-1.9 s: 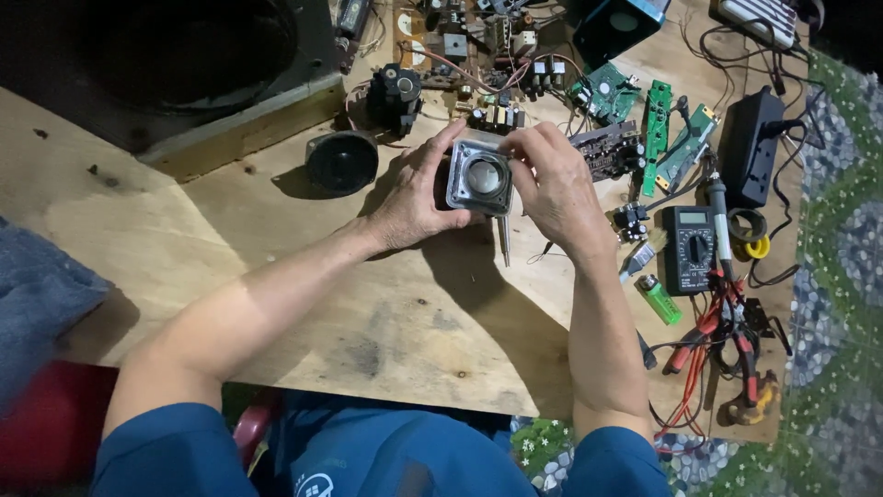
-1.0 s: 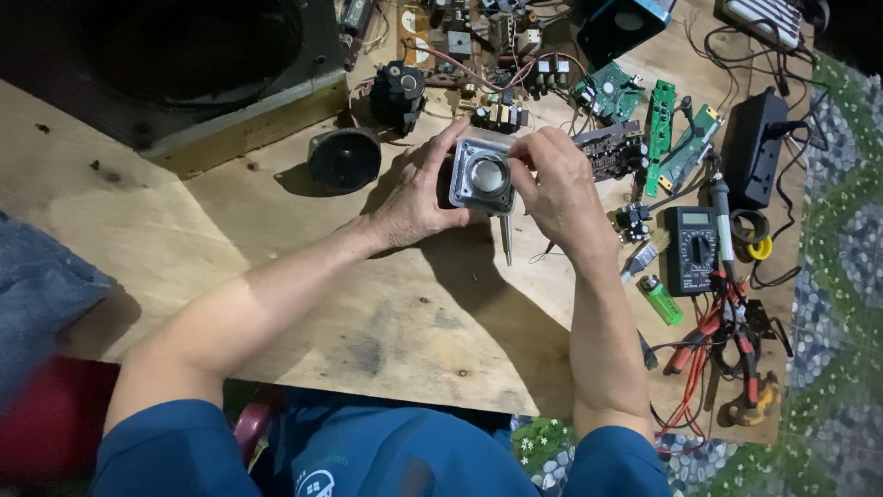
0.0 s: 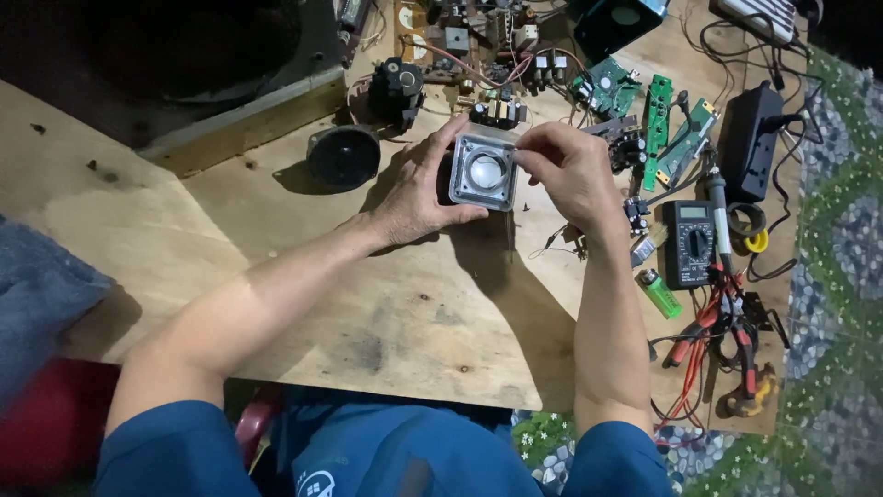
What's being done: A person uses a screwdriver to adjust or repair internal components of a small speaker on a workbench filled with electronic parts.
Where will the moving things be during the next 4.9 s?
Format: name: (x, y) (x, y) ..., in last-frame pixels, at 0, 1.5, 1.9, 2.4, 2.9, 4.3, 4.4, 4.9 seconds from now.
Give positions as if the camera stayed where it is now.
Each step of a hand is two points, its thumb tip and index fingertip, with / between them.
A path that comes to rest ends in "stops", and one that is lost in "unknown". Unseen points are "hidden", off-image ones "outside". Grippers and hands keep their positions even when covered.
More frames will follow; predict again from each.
black cube speaker housing: (472, 173) (467, 173) (474, 197) stops
left hand: (490, 219)/(468, 113) (471, 204)/(454, 108) (487, 165)/(502, 158) (479, 163)/(486, 158) (475, 163)/(476, 160) (490, 175)/(484, 158) (489, 177)/(483, 163) (481, 166)/(475, 170)
right hand: (522, 155)/(519, 140) (491, 167)/(498, 172) (487, 171)/(501, 179) (481, 167)/(493, 179) (475, 168)/(490, 179) (477, 172)/(476, 179) (477, 174)/(478, 186) (468, 179)/(476, 188)

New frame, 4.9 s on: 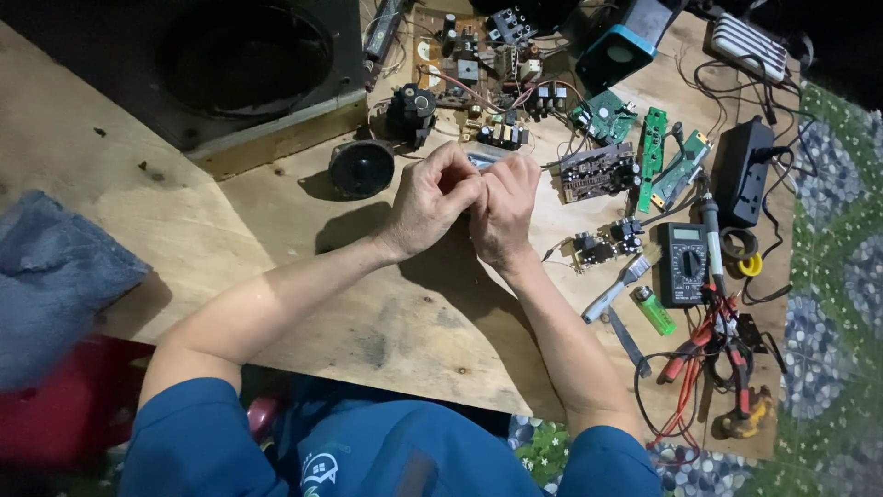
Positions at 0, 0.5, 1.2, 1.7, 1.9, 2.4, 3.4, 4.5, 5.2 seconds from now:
clear plastic speaker cover: (483, 162) (483, 162) (447, 171) (445, 173) (450, 176) (448, 174) (455, 174) (480, 184) (486, 181)
black cube speaker housing: (473, 202) (473, 202) (445, 180) (442, 181) (445, 183) (442, 181) (443, 180) (468, 187) (473, 182)
left hand: (482, 178)/(476, 182) (464, 151)/(464, 138) (478, 207)/(471, 135) (478, 208)/(472, 138) (477, 208)/(471, 139) (478, 207)/(472, 138) (479, 206)/(472, 136) (468, 198)/(467, 136) (479, 224)/(475, 127)
right hand: (470, 188)/(478, 198) (525, 147)/(522, 160) (472, 166)/(483, 167) (472, 168)/(484, 170) (471, 167)/(485, 166) (467, 165)/(484, 168) (475, 164)/(482, 165) (524, 166)/(528, 151) (522, 155)/(518, 155)

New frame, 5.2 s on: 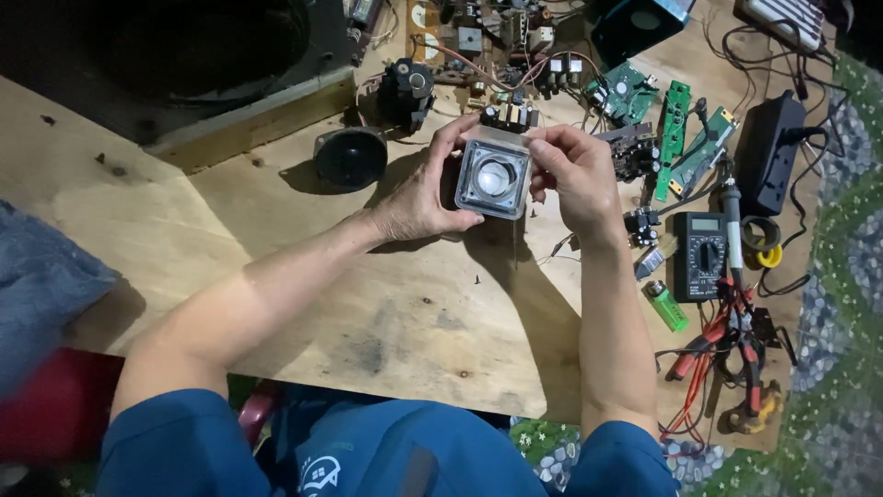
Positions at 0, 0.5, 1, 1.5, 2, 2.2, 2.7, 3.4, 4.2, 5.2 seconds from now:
clear plastic speaker cover: (493, 177) (500, 172) (406, 300) (395, 288) stops
black cube speaker housing: (477, 179) (464, 177) (482, 177) (480, 177) (480, 175) (481, 175) (479, 175) (478, 178) (476, 147) (473, 138)
small silver-cone speaker driver: (493, 177) (495, 174) (492, 177) (493, 177) (492, 176) (492, 175) (496, 172) (508, 161) (492, 185) (489, 195)
left hand: (483, 221)/(479, 110) (486, 222)/(483, 114) (469, 221)/(484, 121) (470, 223)/(483, 128) (470, 224)/(482, 128) (470, 222)/(483, 129) (466, 219)/(484, 132) (474, 219)/(486, 130) (483, 196)/(465, 110) (454, 176)/(484, 135)
right hand: (533, 141)/(528, 141) (539, 140)/(533, 143) (430, 260)/(426, 259) (511, 195)/(518, 168) (505, 208)/(516, 153) (505, 205)/(516, 153) (507, 201)/(520, 153) (513, 189)/(537, 144) (502, 208)/(523, 166) (471, 208)/(504, 160)

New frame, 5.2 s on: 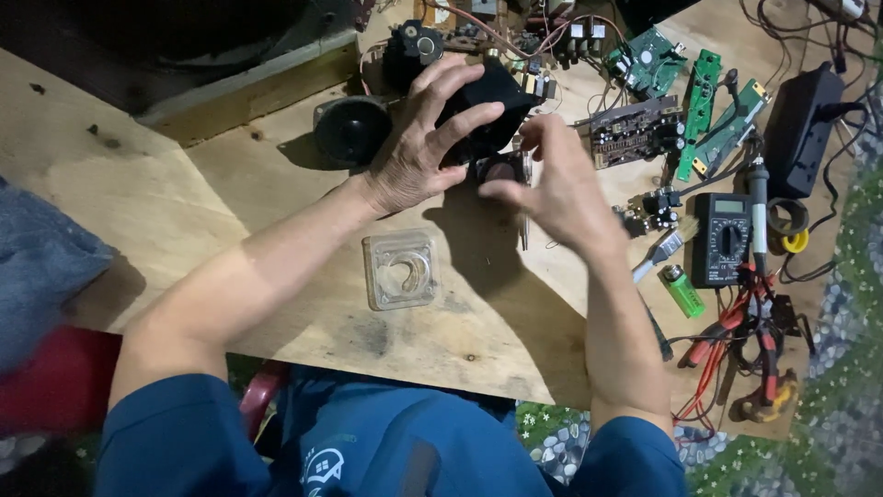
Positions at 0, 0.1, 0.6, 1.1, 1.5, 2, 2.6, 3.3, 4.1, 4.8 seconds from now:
black cube speaker housing: (486, 110) (485, 110) (478, 108) (486, 118) (488, 121) (491, 121) (491, 132) (487, 143) (482, 146) (484, 131)
small silver-cone speaker driver: (501, 174) (496, 175) (514, 188) (498, 218) (481, 217) (481, 217) (481, 217) (491, 214) stops
clear-handled screwdriver: (524, 221) (524, 221) (524, 221) (524, 221) (524, 221) (524, 221) (547, 178) (590, 192) (535, 173) (540, 166)
left hand: (464, 153)/(498, 107) (466, 152)/(494, 103) (469, 153)/(481, 90) (474, 158)/(483, 84) (476, 164)/(481, 84) (479, 163)/(479, 82) (479, 176)/(489, 95) (475, 171)/(487, 101) (485, 144)/(479, 100) (481, 130)/(476, 87)
right hand: (482, 187)/(517, 136) (469, 197)/(513, 131) (517, 205)/(523, 150) (507, 240)/(489, 199) (546, 211)/(541, 173) (609, 184)/(612, 152) (544, 174)/(560, 136) (612, 172)/(605, 178) (527, 171)/(535, 160) (525, 167)/(529, 159)

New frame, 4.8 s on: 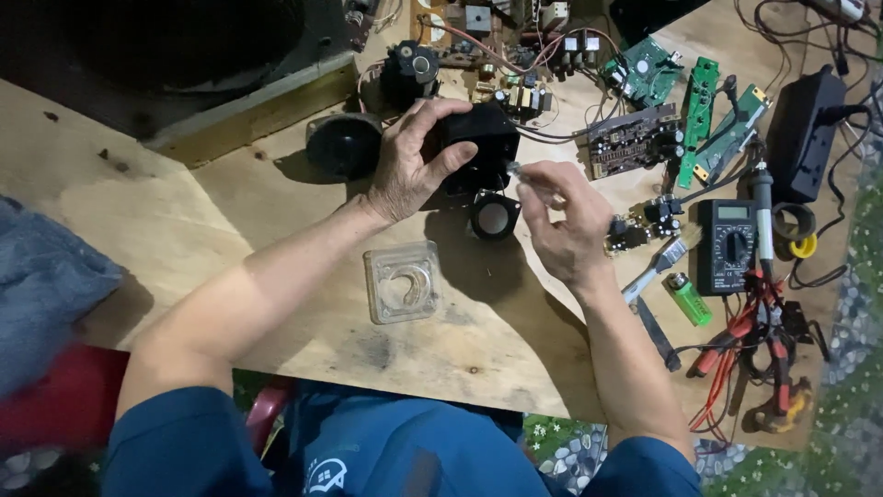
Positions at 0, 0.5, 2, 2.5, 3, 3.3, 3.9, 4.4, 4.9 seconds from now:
clear-handled screwdriver: (531, 182) (518, 200) (487, 200) (497, 206) (498, 210) (490, 205) (505, 192) (521, 196) (546, 213)
left hand: (474, 147)/(468, 105) (468, 138)/(469, 106) (459, 129)/(472, 108) stops
right hand: (519, 182)/(523, 174) (512, 211)/(511, 193) (488, 210)/(487, 188) (489, 216)/(492, 199) (494, 235)/(500, 212) (488, 228)/(492, 205) (501, 204)/(506, 185) (505, 188)/(513, 169) (537, 196)/(543, 183)

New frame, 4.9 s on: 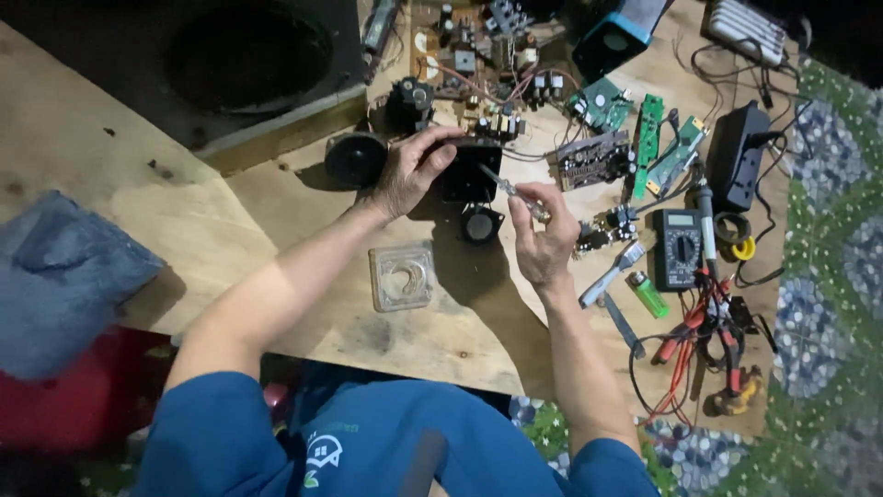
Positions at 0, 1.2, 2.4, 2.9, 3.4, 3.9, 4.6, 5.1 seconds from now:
clear-handled screwdriver: (513, 192) (515, 180) (535, 185) (542, 176) (544, 171) (559, 169) (522, 175) (514, 172)
right hand: (513, 196)/(517, 186) (497, 178)/(498, 171) (529, 175)/(528, 179) (540, 162)/(534, 170) (564, 146)/(551, 158) (578, 146)/(564, 158) (517, 169)/(515, 165) (511, 167)/(508, 162)

